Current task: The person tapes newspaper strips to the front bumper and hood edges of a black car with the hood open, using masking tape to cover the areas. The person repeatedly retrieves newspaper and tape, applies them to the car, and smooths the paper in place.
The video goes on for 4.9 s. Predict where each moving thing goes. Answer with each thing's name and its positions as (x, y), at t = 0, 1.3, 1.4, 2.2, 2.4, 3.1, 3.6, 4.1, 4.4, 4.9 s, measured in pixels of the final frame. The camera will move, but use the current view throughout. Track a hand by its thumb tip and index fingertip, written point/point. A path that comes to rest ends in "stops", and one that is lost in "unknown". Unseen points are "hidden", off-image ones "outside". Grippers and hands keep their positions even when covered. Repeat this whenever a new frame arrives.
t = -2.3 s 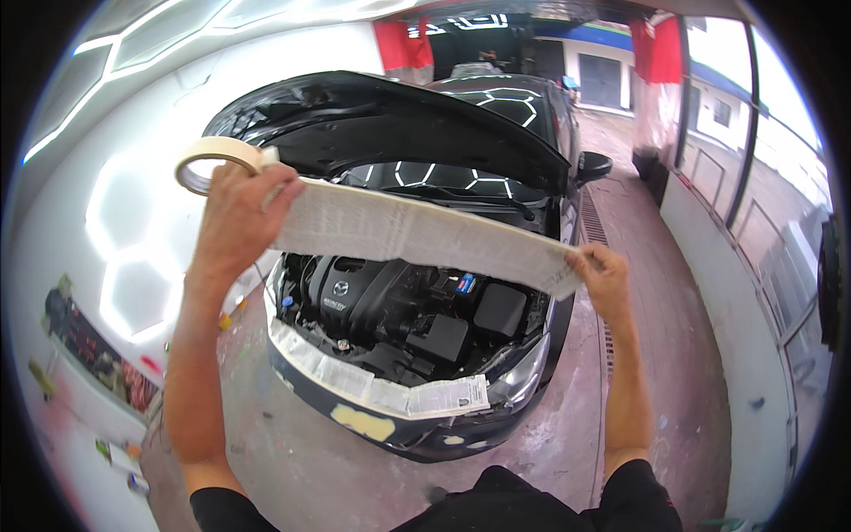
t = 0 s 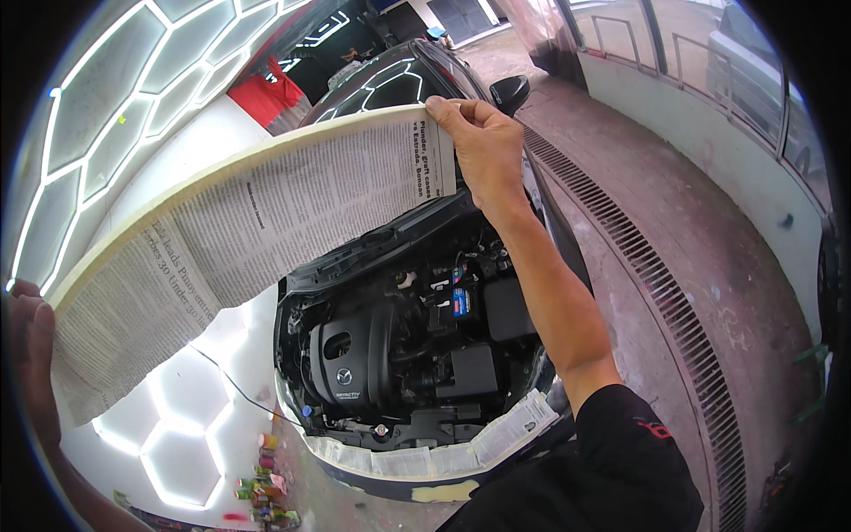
masking tape roll: hidden hidden hidden hidden hidden (28, 314) (53, 268) (52, 313) (55, 292) (66, 265)
tape-edged newspaper strip: (246, 226) (180, 274) (177, 276) (169, 284) (184, 324) (179, 248) (179, 244) (170, 259) (163, 262) (163, 262)
left hand: (51, 316)/(52, 316) (40, 338)/(39, 344) (42, 315)/(43, 321) (55, 334)/(56, 350) (52, 374)/(53, 399) (76, 293)/(78, 300) (97, 251)/(102, 256) (99, 298)/(104, 307) (96, 276)/(101, 284) (103, 248)/(113, 258)
right hand: (430, 101)/(434, 112) (376, 172)/(394, 107) (372, 174)/(388, 109) (280, 240)/(276, 144) (286, 240)/(278, 144) (245, 273)/(230, 173) (217, 282)/(188, 183) (225, 275)/(191, 186) (221, 275)/(180, 188) (178, 291)/(145, 208)

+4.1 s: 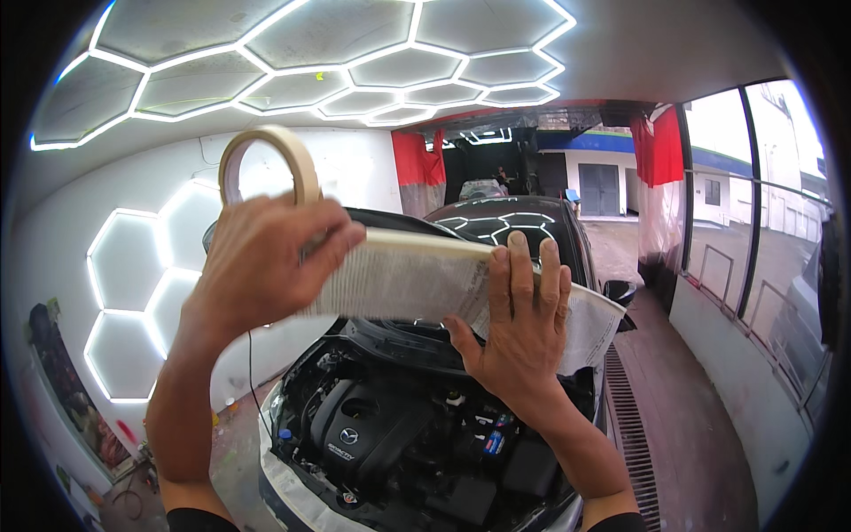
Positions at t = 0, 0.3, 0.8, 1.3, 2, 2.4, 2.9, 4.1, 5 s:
masking tape roll: (269, 173) (279, 161) (304, 157) (241, 177) (260, 201) (262, 204) (245, 200) (320, 205) (511, 257)
tape-edged newspaper strip: (445, 282) (437, 275) (425, 268) (418, 255) (419, 240) (412, 244) (451, 261) (497, 307) (506, 329)
left hand: (355, 238)/(333, 243) (356, 215)/(335, 219) (373, 200)/(354, 211) (310, 202)/(300, 205) (317, 200)/(313, 209) (318, 201)/(313, 208) (293, 202)/(299, 184) (406, 238)/(438, 214) (535, 296)/(554, 265)
right hand: (444, 321)/(495, 251) (444, 319)/(497, 247) (393, 297)/(440, 221) (375, 287)/(405, 207) (383, 281)/(400, 199) (379, 281)/(397, 200) (298, 245)/(321, 196) (506, 228)/(481, 219) (566, 275)/(545, 273)

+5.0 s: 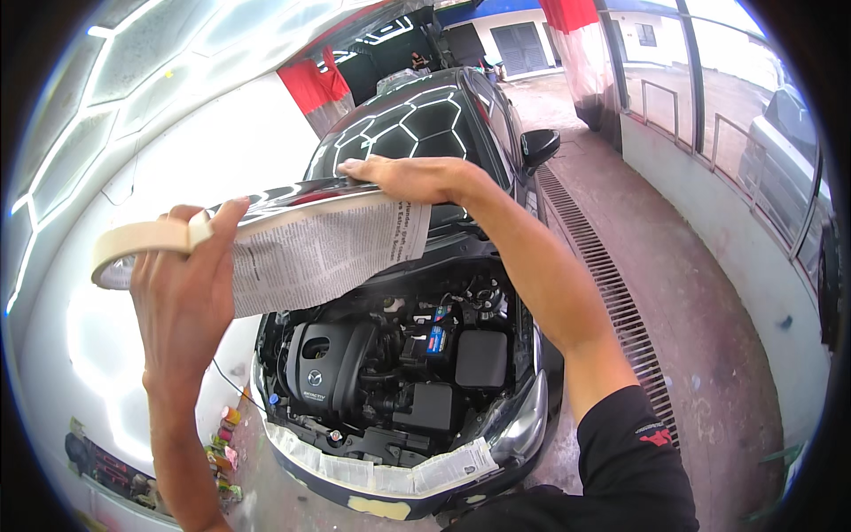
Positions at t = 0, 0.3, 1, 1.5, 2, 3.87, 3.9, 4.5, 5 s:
masking tape roll: (146, 255) (266, 358) (263, 366) (279, 357) (263, 298) (261, 273) (262, 278) (214, 327) (195, 330)
tape-edged newspaper strip: (312, 253) (266, 238) (266, 238) (266, 238) (222, 198) (178, 238) (177, 238) (138, 292) (138, 292)
left hand: (216, 253)/(223, 209) (291, 386)/(215, 297) (321, 366)/(274, 360) (303, 357)/(294, 334) (269, 265)/(269, 254) (254, 233)/(236, 227) (259, 245)/(237, 238) (228, 351)/(194, 293) (219, 354)/(174, 305)
right hand: (340, 172)/(348, 170) (402, 176)/(400, 149) (300, 344)/(289, 332) (240, 269)/(196, 253) (256, 255)/(199, 281) (222, 222)/(139, 199) (226, 221)/(140, 200) (212, 339)/(193, 326) (196, 347)/(175, 328)

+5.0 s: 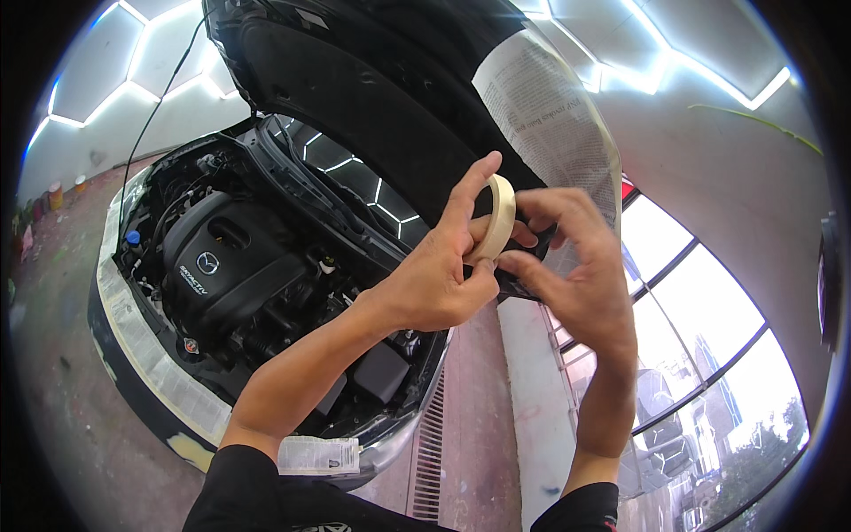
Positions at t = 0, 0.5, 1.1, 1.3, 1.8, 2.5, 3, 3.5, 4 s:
masking tape roll: (493, 219) (478, 213) (498, 227) (507, 240) (411, 132) (428, 140) (449, 142) (457, 142) (446, 122)
tape-edged newspaper strip: (561, 126) (561, 126) (561, 126) (561, 126) (561, 126) (558, 148) (564, 158) (571, 163) (569, 166)
left hand: (491, 271)/(488, 158) (490, 271)/(499, 160) (499, 273)/(474, 158) (505, 276)/(509, 186) (508, 116)/(490, 106) (489, 95)/(493, 99) (526, 111)/(525, 119) (520, 108)/(522, 117) (522, 107)/(512, 105)
right hand: (514, 252)/(523, 210) (509, 253)/(517, 237) (508, 261)/(524, 185) (523, 243)/(527, 221) (611, 133)/(608, 132) (491, 51)/(493, 39) (536, 57)/(536, 47) (526, 60)/(527, 52) (536, 94)/(540, 84)

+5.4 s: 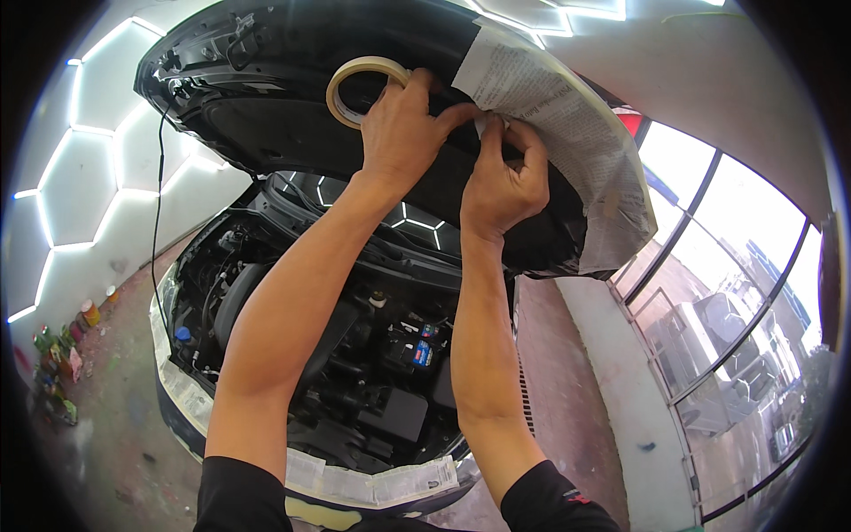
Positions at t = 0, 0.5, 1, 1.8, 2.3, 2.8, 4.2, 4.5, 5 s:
masking tape roll: (367, 92) (359, 150) (495, 342) hidden hidden hidden hidden hidden (671, 514)
tape-edged newspaper strip: (578, 140) (550, 162) (550, 162) (532, 192) (537, 196) hidden hidden hidden hidden
newspaper strip with colorful print: hidden hidden hidden hidden hidden hidden outside outside (695, 531)
left hand: (476, 116)/(430, 92) (432, 167)/(423, 109) (494, 352)/(505, 314) (385, 499)/(382, 500) (403, 512)/(399, 513) (500, 526)/(493, 526) (631, 502)/(625, 500) (637, 522)/(632, 519) (671, 522)/(665, 520)
right hand: (492, 121)/(511, 132) (470, 182)/(496, 176) (505, 354)/(505, 349) (584, 259)/(572, 260) (548, 323)/(539, 334) outside outside outside outside

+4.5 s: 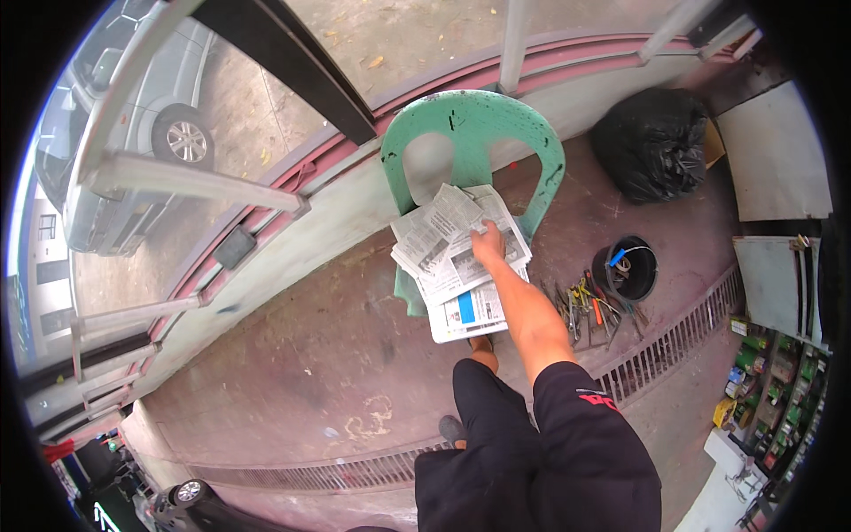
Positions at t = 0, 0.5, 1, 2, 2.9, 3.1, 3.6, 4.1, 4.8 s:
masking tape roll: hidden (361, 419) (312, 450) (220, 499) hidden hidden hidden hidden hidden
newspaper strip with colorful print: (436, 226) (416, 224) (268, 445) (177, 519) hidden hidden hidden hidden hidden
left hand: (402, 493)/(397, 494) (384, 405)/(378, 401) (281, 452)/(286, 431) (216, 492)/(199, 471) unknown
right hand: (471, 232)/(483, 223) (435, 274)/(440, 270) (310, 368)/(327, 319) (119, 486)/(114, 479) unknown

